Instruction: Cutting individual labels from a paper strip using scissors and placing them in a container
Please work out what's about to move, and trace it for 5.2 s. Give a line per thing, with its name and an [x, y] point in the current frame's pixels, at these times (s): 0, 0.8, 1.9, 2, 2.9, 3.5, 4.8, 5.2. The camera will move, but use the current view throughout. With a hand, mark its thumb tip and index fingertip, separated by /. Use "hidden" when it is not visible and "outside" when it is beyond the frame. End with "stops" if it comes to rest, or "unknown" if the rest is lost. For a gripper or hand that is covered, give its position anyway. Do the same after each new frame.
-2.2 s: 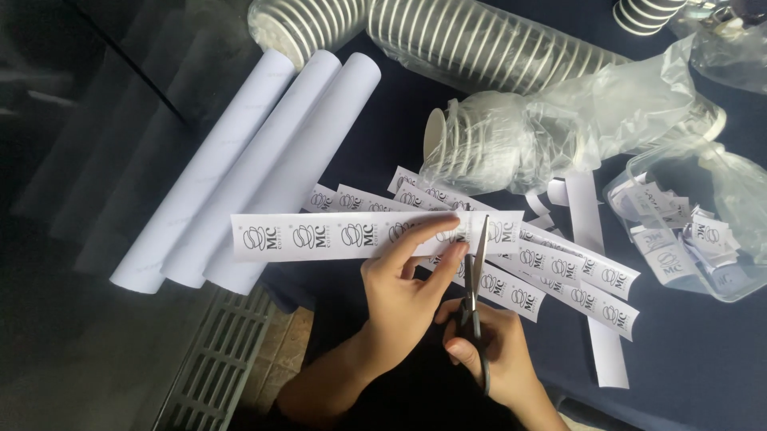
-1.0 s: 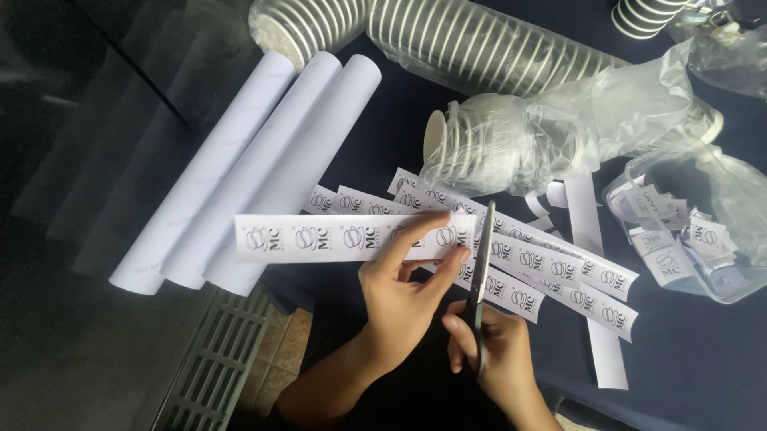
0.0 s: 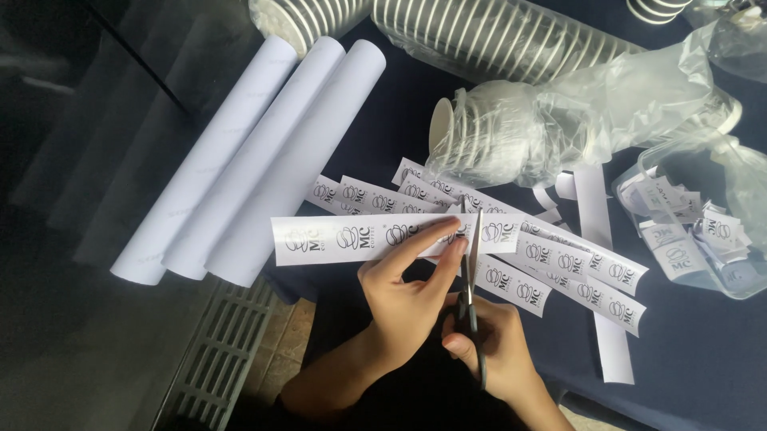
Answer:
black-handled scissors: [467, 297] [470, 295] [468, 299] [468, 296] [467, 288] [475, 301] [467, 281] [470, 273]
shorter strip of MC logo labels: [395, 236] [397, 235] [413, 227] [419, 233] [417, 233] [407, 222] [447, 216] [429, 213]
left hand: [459, 238]/[453, 225] [458, 238]/[452, 223] [450, 238]/[435, 210] [453, 241]/[443, 217] [456, 239]/[444, 216] [452, 238]/[436, 205] [457, 219]/[453, 198] [462, 221]/[449, 199]
right hand: [451, 341]/[451, 341] [441, 324]/[439, 321] [446, 339]/[431, 316] [445, 334]/[433, 316] [438, 318]/[432, 312] [459, 337]/[430, 321] [439, 306]/[432, 307] [439, 299]/[434, 300]

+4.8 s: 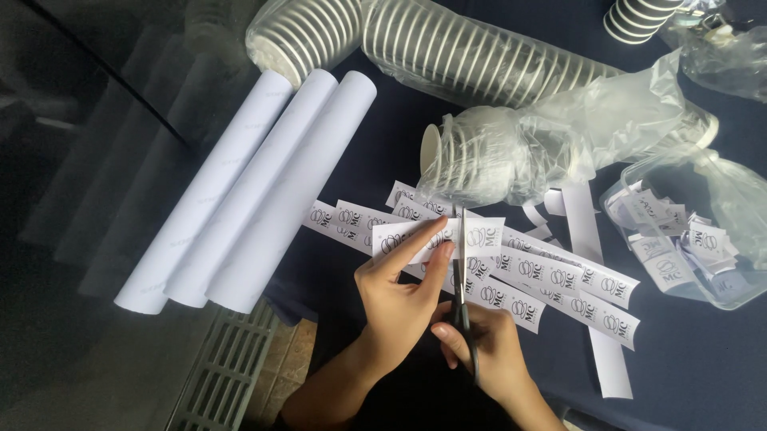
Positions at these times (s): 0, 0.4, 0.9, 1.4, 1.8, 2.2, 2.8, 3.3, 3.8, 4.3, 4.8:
black-handled scissors: [461, 299] [465, 291] [459, 309] [462, 306] [462, 304] [460, 302] [468, 291] [480, 286] [491, 281] [484, 293] [462, 302]
shorter strip of MC logo labels: [436, 238] [420, 236] [439, 224] [457, 242] [455, 242] [452, 242] [429, 236] [421, 233] [430, 250] [432, 238] [441, 244]
left hand: [446, 241]/[441, 221] [451, 243]/[438, 222] [433, 238]/[430, 215] [444, 248]/[444, 230] [443, 249]/[440, 227] [442, 249]/[441, 227] [441, 241]/[429, 207] [417, 230]/[414, 233] [441, 245]/[443, 245] [421, 251]/[416, 229] [424, 244]/[434, 231]
right hand: [434, 325]/[428, 326] [435, 318]/[431, 318] [440, 349]/[424, 324] [445, 349]/[430, 324] [443, 347]/[427, 323] [434, 337]/[438, 334] [446, 322]/[436, 311] [460, 333]/[445, 296] [443, 303]/[456, 286] [460, 333]/[448, 302] [445, 347]/[436, 326]

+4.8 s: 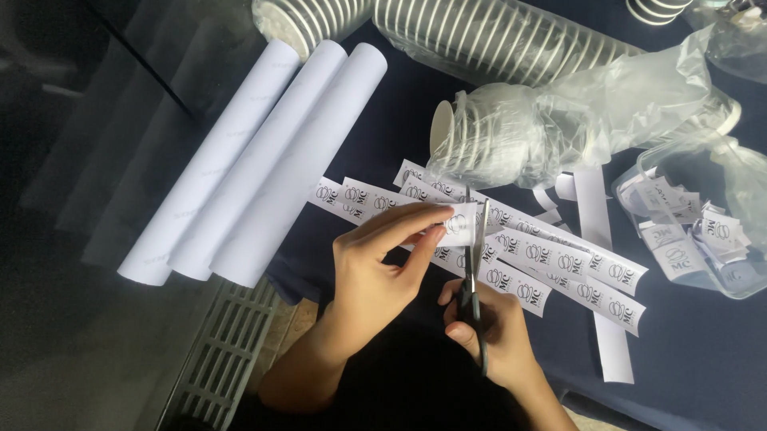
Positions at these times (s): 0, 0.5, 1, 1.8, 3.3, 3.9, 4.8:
black-handled scissors: [471, 285] [472, 287] [474, 287] [476, 287] [491, 269] [553, 240] [578, 258]
shorter strip of MC logo labels: [455, 224] [458, 227] [459, 228] [463, 231] [433, 203] [452, 228] [445, 231]
left hand: [437, 224]/[449, 210] [438, 227]/[451, 216] [440, 225]/[450, 214] [442, 229]/[455, 218] [423, 207]/[438, 186] [455, 231]/[446, 227] [453, 232]/[449, 226]
right hand: [453, 329]/[443, 309] [453, 326]/[443, 308] [457, 332]/[443, 309] [458, 331]/[443, 309] [461, 307]/[469, 288] [567, 282]/[568, 244] [477, 227]/[467, 220]

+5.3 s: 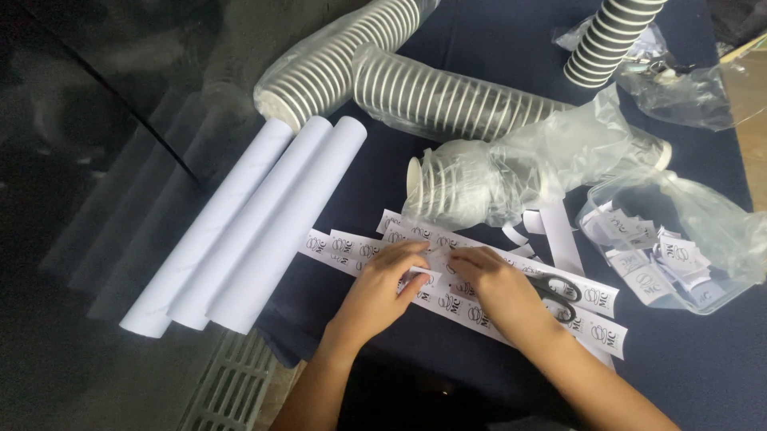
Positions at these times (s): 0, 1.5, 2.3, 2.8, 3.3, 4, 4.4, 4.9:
bunch of cut MC labels: hidden [426, 264] [426, 262] [388, 246] [411, 261] [407, 255] [422, 264] [412, 268]
left hand: [427, 275]/[428, 268] [432, 278]/[429, 240] [432, 272]/[411, 230] [391, 251]/[385, 219] [420, 259]/[434, 252] [418, 253]/[419, 254] [408, 267]/[411, 235] [420, 275]/[415, 253]
right hand: [460, 270]/[451, 270] [448, 292]/[442, 269] [443, 252]/[432, 250] [441, 290]/[438, 273] [415, 279]/[410, 274] [433, 275]/[437, 251] [434, 271]/[432, 269] [425, 278]/[430, 253]

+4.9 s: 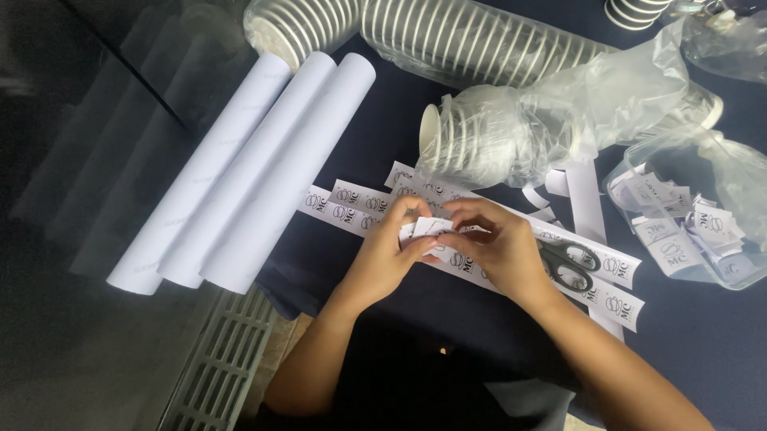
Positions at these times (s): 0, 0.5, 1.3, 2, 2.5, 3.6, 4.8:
black-handled scissors: [557, 256] [557, 256] [557, 256] [557, 256] [557, 256] [557, 256] [585, 284]
bunch of cut MC labels: [425, 230] [403, 207] [408, 205] [451, 239] [739, 212] [676, 206] [676, 206]
left hand: [433, 238]/[429, 213] [402, 211]/[386, 177] [396, 209]/[404, 187] [461, 241]/[453, 199] [487, 246]/[498, 240] [477, 229]/[489, 231] [473, 255]/[476, 252]
right hand: [440, 241]/[446, 214] [442, 240]/[444, 208] [472, 209]/[469, 199] [461, 232]/[461, 217] outside [724, 221]/[747, 191] [636, 331]/[606, 288]

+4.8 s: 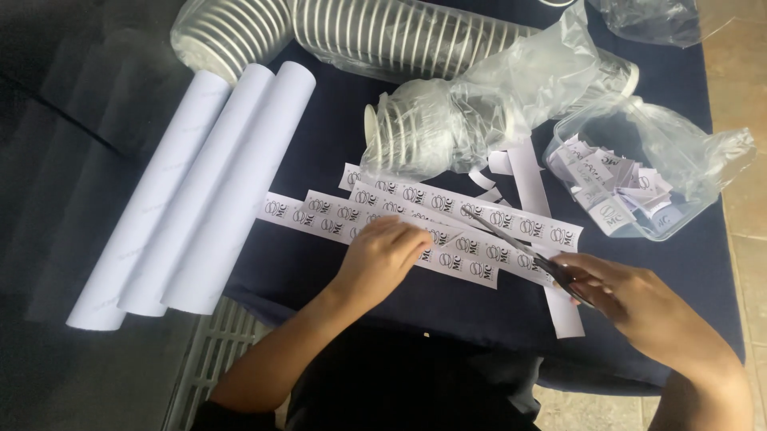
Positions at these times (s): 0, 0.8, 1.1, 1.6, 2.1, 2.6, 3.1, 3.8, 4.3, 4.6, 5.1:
black-handled scissors: [536, 257] [572, 251] [619, 228] [572, 216] [541, 214] [540, 217] [450, 316] [450, 297] [446, 291] [445, 287] [443, 284]
long strip of MC logo labels: [434, 227] [427, 216] [408, 196] [337, 223] [312, 238] [318, 238] [266, 236] [305, 235] [298, 251] stops
left hand: [428, 247]/[429, 244] [409, 221]/[417, 220] [394, 198]/[402, 211] [337, 242]/[355, 251] [305, 242]/[242, 270] [395, 237]/[387, 215] [359, 214]/[351, 195] [403, 234]/[388, 205] [403, 250]/[382, 219] stops
right hand: [583, 295]/[553, 259] [567, 290]/[560, 259] [585, 261]/[591, 256] [506, 252]/[533, 237] [474, 237]/[507, 225] [474, 245]/[498, 220] [443, 371]/[431, 337] [440, 342]/[425, 311] [437, 342]/[418, 304] [438, 338]/[418, 303] [436, 333]/[417, 297]

